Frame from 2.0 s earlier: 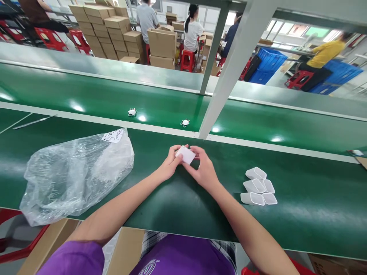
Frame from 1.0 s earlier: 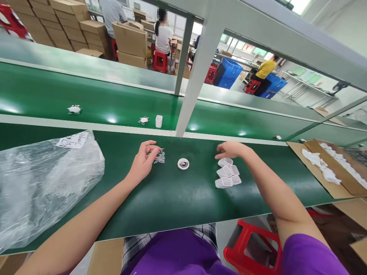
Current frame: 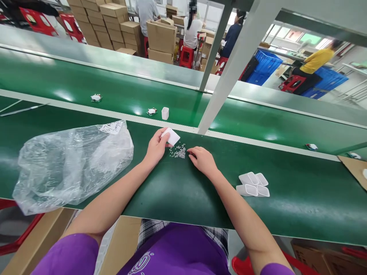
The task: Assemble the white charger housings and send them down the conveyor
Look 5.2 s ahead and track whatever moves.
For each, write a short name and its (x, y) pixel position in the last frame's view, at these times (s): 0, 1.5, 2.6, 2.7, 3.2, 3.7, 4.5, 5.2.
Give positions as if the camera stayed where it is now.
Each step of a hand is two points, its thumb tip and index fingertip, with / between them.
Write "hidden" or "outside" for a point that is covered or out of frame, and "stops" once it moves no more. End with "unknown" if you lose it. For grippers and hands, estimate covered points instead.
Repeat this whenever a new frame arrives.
white charger housing: (171, 137) (194, 157) (197, 156) (197, 157) (196, 158) (194, 156) (191, 152) (190, 158)
left hand: (169, 132)/(170, 130) (188, 155)/(191, 155) (199, 168)/(193, 157) (198, 169)/(192, 158) (199, 172)/(193, 157) (198, 169)/(190, 157) (188, 151)/(187, 150) (188, 154)/(188, 151)
right hand: (191, 154)/(186, 152) (197, 156)/(192, 157) (203, 160)/(200, 159) (202, 161)/(199, 160) (201, 161)/(198, 161) (199, 164)/(194, 159) (205, 150)/(202, 149) (204, 205)/(202, 209)

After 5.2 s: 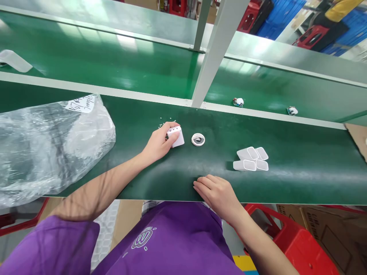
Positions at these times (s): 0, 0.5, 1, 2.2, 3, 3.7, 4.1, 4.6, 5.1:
white charger housing: (175, 137) (180, 142) (180, 142) (183, 144) (180, 144) (175, 136) (173, 137) (178, 145) (178, 149)
left hand: (178, 131)/(179, 128) (181, 137)/(184, 133) (181, 133)/(186, 135) (188, 146)/(183, 138) (190, 148)/(179, 136) (177, 139)/(176, 131) (176, 140)/(176, 131) (180, 144)/(182, 139) (182, 148)/(184, 142)
right hand: (197, 184)/(195, 187) (197, 169)/(195, 172) (192, 131)/(190, 133) (195, 138)/(188, 136) (192, 142)/(186, 136) (187, 147)/(181, 129) (186, 149)/(179, 131) (185, 142)/(179, 137) (184, 144)/(181, 144)

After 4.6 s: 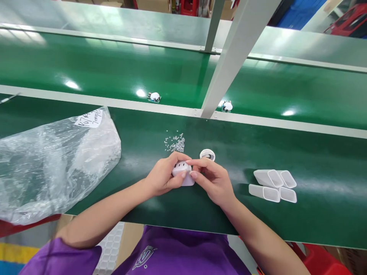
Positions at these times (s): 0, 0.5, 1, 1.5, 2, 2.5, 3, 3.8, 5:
small white tape roll: (207, 156) (207, 156) (207, 156) (207, 156) (207, 156) (208, 159) (211, 167) (201, 169) (209, 165)
left hand: (186, 170)/(188, 162) (187, 175)/(191, 165) (187, 172)/(191, 167) (188, 173)/(191, 168) (188, 175)/(189, 173) (182, 164)/(188, 158) (187, 164)/(190, 159) (187, 168)/(189, 166) (195, 166)/(196, 159)
right hand: (190, 171)/(184, 165) (190, 174)/(187, 173) (190, 173)/(186, 170) (190, 174)/(186, 172) (188, 175)/(185, 176) (204, 160)/(207, 155) (201, 164)/(206, 156) (195, 166)/(193, 159) (203, 162)/(202, 156)

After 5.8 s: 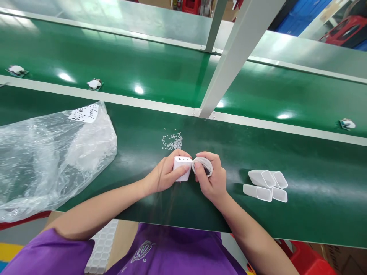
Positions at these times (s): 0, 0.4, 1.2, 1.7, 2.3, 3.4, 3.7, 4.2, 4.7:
white charger housing: (182, 169) (178, 168) (184, 169) (180, 168) (177, 167) (156, 86) (111, 76) stops
small white tape roll: (202, 167) (200, 170) (203, 162) (202, 164) (213, 151) (209, 149) stops
left hand: (190, 165)/(189, 162) (188, 167)/(185, 161) (190, 162)/(189, 156) (190, 161)/(189, 158) (187, 157)/(188, 148) (156, 122)/(165, 128) (157, 123)/(166, 130) (165, 128)/(171, 136) (164, 130)/(170, 135)
right hand: (196, 163)/(196, 156) (193, 165)/(193, 160) (198, 159)/(196, 154) (197, 160)/(195, 155) (207, 148)/(204, 144) (174, 90)/(178, 83) (189, 109)/(186, 112) (207, 121)/(206, 124) (234, 137)/(232, 138)

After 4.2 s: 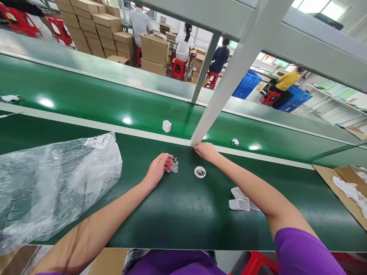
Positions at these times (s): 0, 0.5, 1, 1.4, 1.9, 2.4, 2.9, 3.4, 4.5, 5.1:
white charger housing: (239, 205) (239, 205) (237, 204) (211, 188) (187, 177) (184, 177) (184, 179) (178, 183) (184, 177) (183, 174)
left hand: (171, 152)/(173, 159) (171, 154)/(173, 158) (149, 143)/(144, 165) (189, 179)/(189, 172) (187, 182)/(190, 168) (188, 181)/(187, 163) (188, 177)/(189, 169) (186, 176)/(186, 175) (187, 186)/(188, 172) (185, 182)/(184, 170)
right hand: (197, 149)/(196, 151) (217, 159)/(216, 161) (242, 202)/(239, 203) (224, 186)/(220, 186) (201, 175)/(200, 178) (198, 177)/(196, 179) (196, 176)/(193, 180) (196, 175)/(194, 177) (198, 177)/(193, 179) (193, 183)/(191, 170)

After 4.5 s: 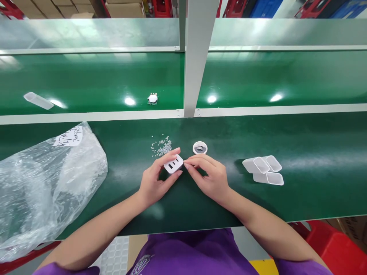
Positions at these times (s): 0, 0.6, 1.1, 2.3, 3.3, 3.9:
white charger housing: (174, 163) (170, 160) (169, 172) (167, 173) (164, 163) (153, 94)
left hand: (179, 173)/(176, 157) (176, 169)/(171, 155) (171, 164)/(175, 157) (176, 168)/(173, 165) (166, 152)/(170, 151) (145, 142)/(162, 146)
right hand: (189, 163)/(183, 167) (183, 171)/(175, 158) (180, 166)/(173, 161) (176, 172)/(172, 170) (169, 175)/(167, 156) (159, 99)/(156, 87)

